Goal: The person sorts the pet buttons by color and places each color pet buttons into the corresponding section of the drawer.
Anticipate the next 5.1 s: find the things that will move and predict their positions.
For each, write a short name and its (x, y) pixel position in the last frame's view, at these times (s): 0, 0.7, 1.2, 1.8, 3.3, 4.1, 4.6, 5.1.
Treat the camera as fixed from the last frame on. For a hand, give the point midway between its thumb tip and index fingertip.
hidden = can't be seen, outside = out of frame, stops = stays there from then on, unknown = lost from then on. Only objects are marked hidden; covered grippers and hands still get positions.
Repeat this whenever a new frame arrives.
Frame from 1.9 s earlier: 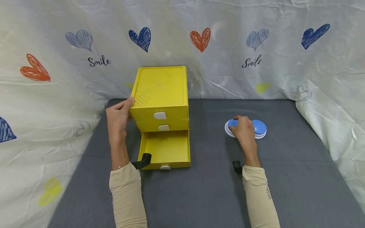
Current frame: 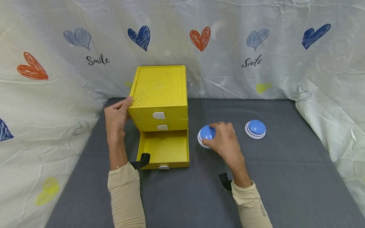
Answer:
blue pet button with white base: (208, 136) (166, 149) (151, 153) stops
blue pet button with white base: (255, 129) (255, 129) (255, 129) (255, 129) (255, 129) (255, 129) (253, 131) (249, 134)
right hand: (195, 132) (154, 147) (140, 154) (140, 152) (223, 125) (239, 125) (238, 125) (233, 128)

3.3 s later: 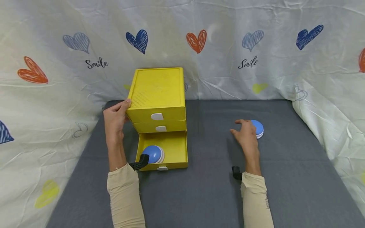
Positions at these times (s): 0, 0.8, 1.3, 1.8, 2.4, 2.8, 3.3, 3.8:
blue pet button with white base: (255, 129) (252, 129) (250, 131) (246, 133) (203, 140) (179, 145) (171, 151) (172, 155)
right hand: (221, 125) (237, 125) (236, 125) (231, 128) (189, 136) (166, 143) (157, 150) (160, 153)

